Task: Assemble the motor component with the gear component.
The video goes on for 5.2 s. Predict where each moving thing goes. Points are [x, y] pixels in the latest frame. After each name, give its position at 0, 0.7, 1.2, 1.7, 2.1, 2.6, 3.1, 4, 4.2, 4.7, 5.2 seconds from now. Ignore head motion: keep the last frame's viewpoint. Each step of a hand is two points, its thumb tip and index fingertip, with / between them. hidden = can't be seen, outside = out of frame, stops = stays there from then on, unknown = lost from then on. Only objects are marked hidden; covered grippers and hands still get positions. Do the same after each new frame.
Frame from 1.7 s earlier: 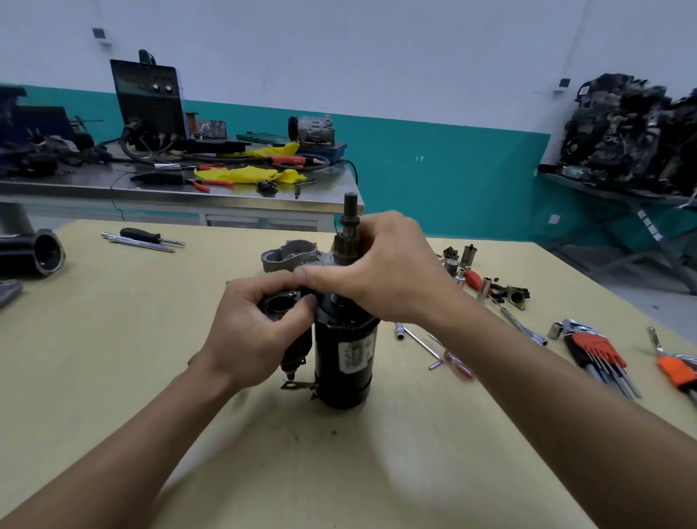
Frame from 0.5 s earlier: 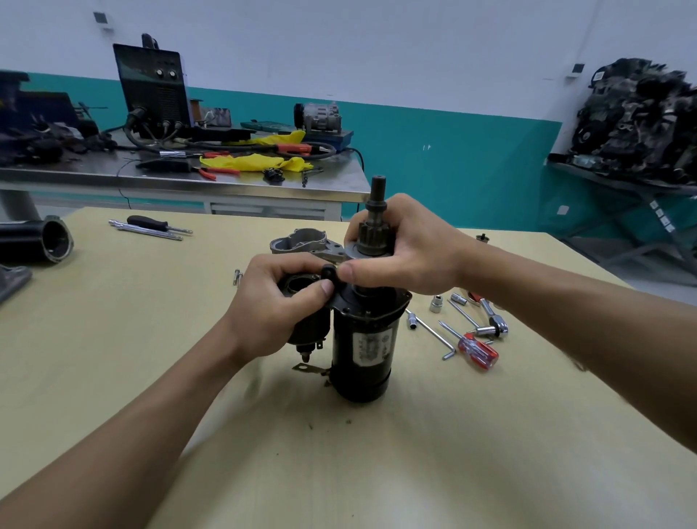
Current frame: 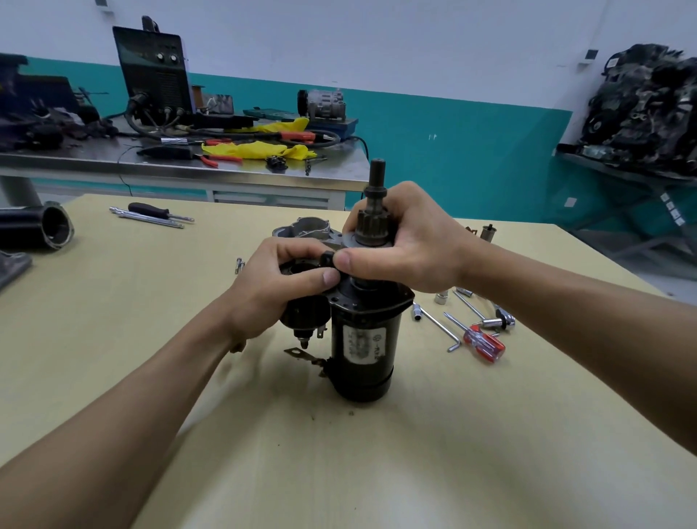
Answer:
black cylindrical motor housing with white label: [364, 350] [364, 350] [368, 339] [368, 345] [384, 344] [393, 346] [400, 348] [410, 346] [397, 346] [401, 344] [376, 348]
pinion gear shaft assembly with black solenoid: [340, 268] [351, 270] [340, 264] [327, 263] [341, 272] [351, 280] [354, 282] [354, 280] [348, 281] [342, 277] [329, 294]
left hand: [337, 273]/[350, 272] [340, 264]/[348, 269] [320, 246]/[335, 254] [316, 250]/[320, 262] [323, 260]/[332, 286] [334, 272]/[347, 290] [339, 274]/[347, 291] [332, 271]/[335, 301] [327, 270]/[318, 306] [324, 267]/[333, 281] [337, 272]/[328, 300]
right hand: [327, 249]/[356, 254] [329, 219]/[386, 240] [341, 367]/[343, 316] [343, 376]/[338, 331] [357, 381]/[357, 350] [366, 386]/[360, 346] [372, 393]/[369, 353] [386, 387]/[364, 348] [369, 387]/[358, 355] [374, 380]/[366, 366] [357, 386]/[354, 310]

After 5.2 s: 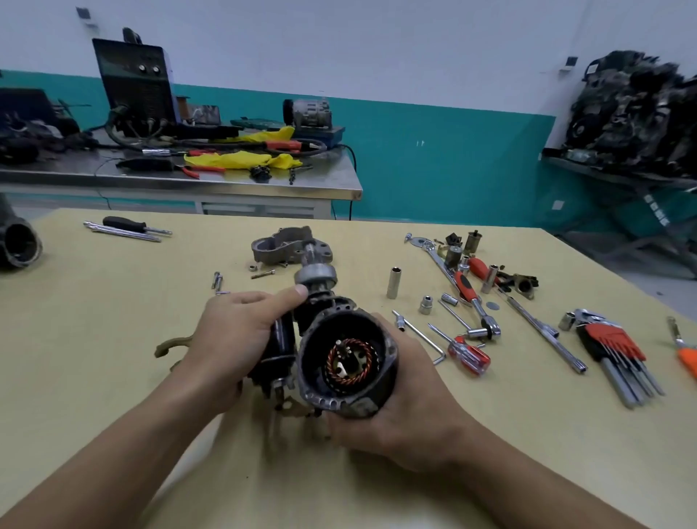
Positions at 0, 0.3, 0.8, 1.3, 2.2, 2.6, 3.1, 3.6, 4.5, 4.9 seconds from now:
black cylindrical motor housing with white label: [348, 369] [352, 370] [360, 363] [372, 375] [389, 377] [389, 378] [395, 375] [382, 366] [369, 379] [366, 389]
pinion gear shaft assembly with black solenoid: [303, 310] [310, 325] [305, 330] [303, 325] [300, 319] [305, 322] [302, 312] [332, 290] [340, 303] [333, 315]
left hand: [310, 286]/[303, 316] [325, 311]/[302, 346] [328, 270]/[307, 301] [383, 340]/[347, 343] [302, 390]/[274, 332] [324, 393]/[292, 330] [312, 349]/[289, 324] [337, 357]/[319, 301] [331, 285]/[327, 222] [320, 295]/[316, 231]
right hand: [332, 409]/[327, 327] [329, 409]/[331, 321] [342, 397]/[340, 321] [344, 405]/[347, 344] [362, 399]/[364, 376] [362, 397]/[364, 384] [364, 401]/[361, 379] [354, 397]/[352, 363] [331, 398]/[334, 340] [332, 417]/[325, 356]

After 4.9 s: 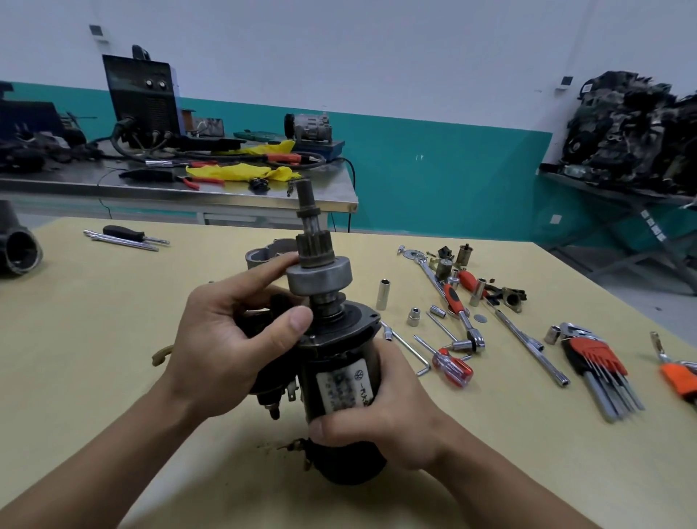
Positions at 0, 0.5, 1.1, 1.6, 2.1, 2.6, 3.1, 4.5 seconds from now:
black cylindrical motor housing with white label: [342, 397] [346, 388] [344, 394] [332, 391] [326, 366] [342, 365] [325, 368] [311, 358]
pinion gear shaft assembly with black solenoid: [311, 325] [315, 317] [310, 320] [313, 327] [316, 301] [343, 302] [317, 306] [288, 295]
left hand: [298, 305]/[298, 244] [302, 297]/[304, 243] [281, 305]/[303, 252] [300, 304]/[320, 248] [306, 286]/[333, 236] [326, 287]/[322, 288] [294, 287]/[295, 286] [256, 285]/[275, 302]
right hand: [308, 424]/[304, 365] [310, 409]/[314, 355] [312, 416]/[310, 360] [297, 409]/[300, 350] [368, 300]/[340, 270] [382, 300]/[351, 272] [361, 297]/[311, 304] [270, 369]/[288, 316]

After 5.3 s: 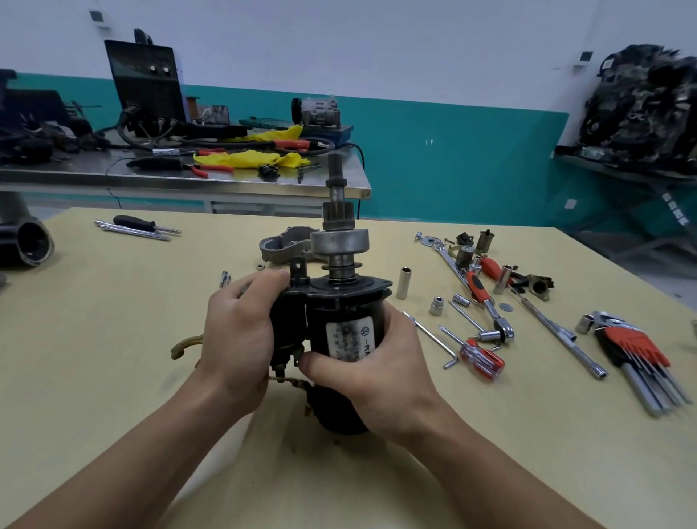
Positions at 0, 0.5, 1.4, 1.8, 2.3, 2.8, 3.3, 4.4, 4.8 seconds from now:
black cylindrical motor housing with white label: [345, 352] [356, 346] [347, 357] [339, 359] [338, 359] [357, 375] [346, 350] [350, 360] [350, 360]
pinion gear shaft assembly with black solenoid: [320, 284] [330, 280] [320, 285] [316, 287] [316, 287] [305, 274] [297, 273] [291, 277] [291, 276]
left hand: [292, 273]/[310, 289] [301, 273]/[319, 289] [285, 270]/[317, 290] [284, 262]/[297, 290] [279, 270]/[295, 302] [275, 269]/[294, 273] [267, 270]/[289, 272] [273, 280]/[287, 282] [271, 278]/[285, 282]
right hand: [303, 359]/[318, 316] [315, 357]/[335, 307] [305, 369]/[314, 320] [297, 368]/[316, 313] [293, 362]/[316, 312] [316, 384]/[329, 351] [328, 334]/[360, 271] [326, 300]/[368, 303] [334, 304]/[363, 307]

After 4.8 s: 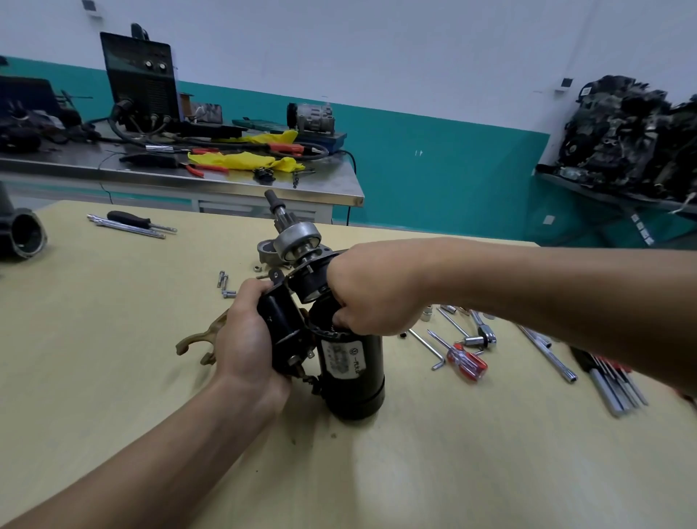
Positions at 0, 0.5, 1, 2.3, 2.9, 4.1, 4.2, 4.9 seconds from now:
black cylindrical motor housing with white label: [351, 362] [351, 362] [345, 351] [367, 357] [365, 372] [367, 373] [364, 372] [361, 379]
pinion gear shaft assembly with black solenoid: [295, 279] [292, 274] [281, 266] [331, 287] [343, 298] [356, 310] [351, 308] [344, 312]
left hand: [277, 280]/[290, 284] [268, 276]/[281, 288] [257, 268]/[275, 281] [299, 282]/[317, 303] [308, 285]/[323, 283] [324, 294]/[342, 289] [320, 293]/[336, 288] [315, 294]/[332, 287]
right hand: [336, 306]/[365, 310] [354, 402]/[358, 312] [317, 372]/[333, 334] [336, 373]/[345, 327] [334, 384]/[340, 335] [331, 377]/[336, 331] [329, 376]/[334, 323] [338, 401]/[325, 348]

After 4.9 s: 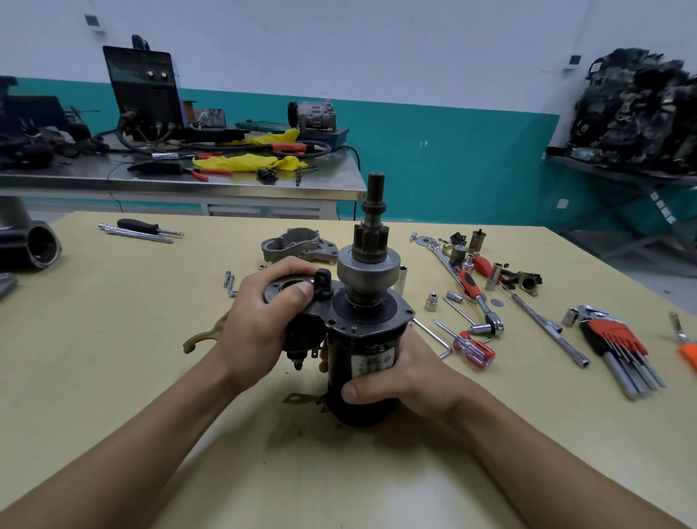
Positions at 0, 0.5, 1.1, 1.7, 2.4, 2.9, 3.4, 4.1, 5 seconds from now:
black cylindrical motor housing with white label: [363, 370] [366, 366] [369, 369] [373, 368] [374, 363] [372, 363] [379, 360] [371, 357] [371, 354]
pinion gear shaft assembly with black solenoid: [342, 303] [348, 301] [345, 304] [351, 303] [358, 302] [353, 302] [367, 298] [356, 299] [354, 288]
left hand: [311, 287]/[330, 280] [316, 287]/[334, 280] [313, 286]/[330, 281] [317, 281]/[333, 283] [325, 282]/[337, 281] [321, 284]/[331, 277] [335, 280]/[346, 280] [325, 283]/[333, 283] [405, 301]/[404, 254]
right hand: [340, 391]/[325, 340] [331, 375]/[329, 325] [342, 388]/[327, 334] [345, 382]/[332, 327] [340, 365]/[340, 319] [340, 372]/[336, 320] [348, 364]/[347, 323] [335, 357]/[341, 311] [335, 352]/[345, 309]

